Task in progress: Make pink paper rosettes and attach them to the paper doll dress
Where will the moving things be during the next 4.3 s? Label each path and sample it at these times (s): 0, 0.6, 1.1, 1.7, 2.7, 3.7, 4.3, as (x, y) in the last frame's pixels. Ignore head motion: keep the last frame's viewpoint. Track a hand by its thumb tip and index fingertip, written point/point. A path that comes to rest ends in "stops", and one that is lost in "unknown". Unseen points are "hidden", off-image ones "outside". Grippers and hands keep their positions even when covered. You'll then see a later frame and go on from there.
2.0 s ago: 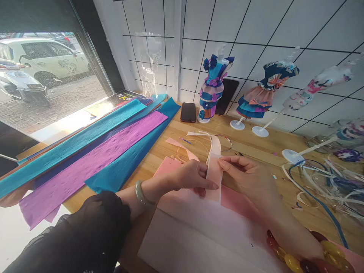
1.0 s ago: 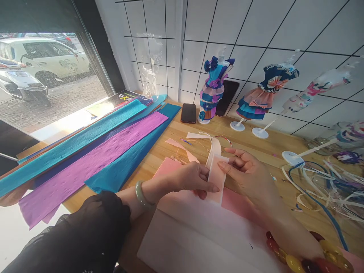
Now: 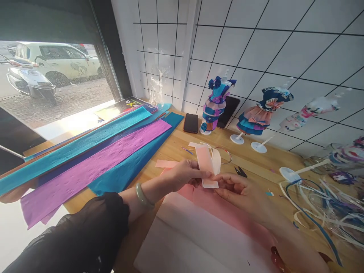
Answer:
long pale pink paper strip: (206, 161) (207, 162) (207, 162) (211, 162) (208, 162) (213, 159) (214, 159)
left hand: (213, 174)/(210, 178) (214, 177)/(212, 180) (215, 176)/(212, 181) (216, 185)/(214, 186) (215, 190)/(217, 187) (215, 179)/(208, 178) (214, 181)/(212, 179)
right hand: (217, 188)/(212, 181) (213, 188)/(209, 189) (215, 188)/(209, 187) (219, 188)/(214, 187) (217, 186)/(218, 187) (220, 181)/(221, 180) (219, 180)/(220, 180)

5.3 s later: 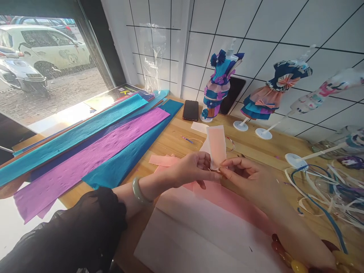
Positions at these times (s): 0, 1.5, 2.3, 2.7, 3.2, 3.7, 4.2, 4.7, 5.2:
left hand: (225, 180)/(217, 171) (221, 163)/(217, 164) (221, 168)/(207, 156) (222, 167)/(217, 166) (219, 165)/(219, 163) (219, 166)/(215, 154) (222, 168)/(215, 157) (219, 167)/(216, 162) (217, 165)/(219, 168)
right hand: (222, 167)/(221, 168) (221, 168)/(218, 165) (223, 165)/(222, 161) (223, 164)/(222, 160) (225, 165)/(218, 161) (226, 165)/(220, 164) (224, 167)/(219, 162) (226, 166)/(219, 162) (224, 166)/(217, 165)

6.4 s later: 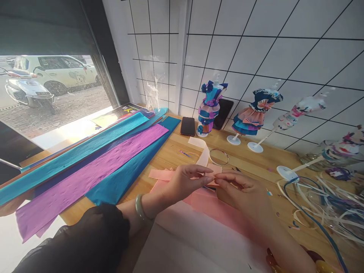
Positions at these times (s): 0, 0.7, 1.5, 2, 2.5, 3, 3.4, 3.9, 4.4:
long pale pink paper strip: (204, 159) (205, 166) (204, 167) (205, 163) (209, 164) stops
left hand: (214, 179)/(214, 174) (210, 173)/(206, 164) (203, 166)/(201, 158) (213, 183)/(217, 181) (218, 187)/(217, 183) (214, 183)/(212, 184) (215, 182)/(210, 183) (215, 182)/(206, 176) (214, 181)/(210, 177)
right hand: (219, 178)/(215, 177) (210, 188)/(205, 192) (212, 188)/(207, 193) (216, 185)/(211, 188) (219, 182)/(215, 182) (218, 182)/(215, 182) (219, 180)/(218, 181) (217, 179)/(218, 179) (216, 181)/(213, 177)

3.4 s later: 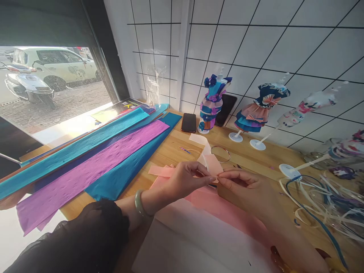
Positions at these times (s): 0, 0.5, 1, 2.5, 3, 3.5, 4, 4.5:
left hand: (216, 180)/(211, 181) (216, 179)/(207, 173) (215, 179)/(211, 175) (212, 177)/(212, 180) (212, 177)/(213, 178) (212, 177)/(213, 178) (213, 177)/(210, 179) (214, 178)/(210, 174)

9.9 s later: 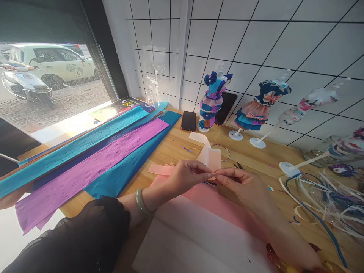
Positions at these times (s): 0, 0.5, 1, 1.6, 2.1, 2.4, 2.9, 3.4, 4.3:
left hand: (215, 176)/(213, 176) (214, 175)/(213, 175) (216, 176)/(210, 174) (209, 166)/(204, 162) (210, 168)/(204, 166) (209, 167)/(203, 165) (210, 169)/(206, 163) (208, 167)/(202, 170) (208, 165)/(199, 162)
right hand: (217, 174)/(215, 175) (217, 174)/(217, 175) (216, 174)/(217, 174) (214, 177)/(213, 176) (214, 176)/(214, 174) (214, 176)/(214, 174) (214, 176)/(213, 175) (212, 177)/(212, 175) (211, 179)/(208, 173)

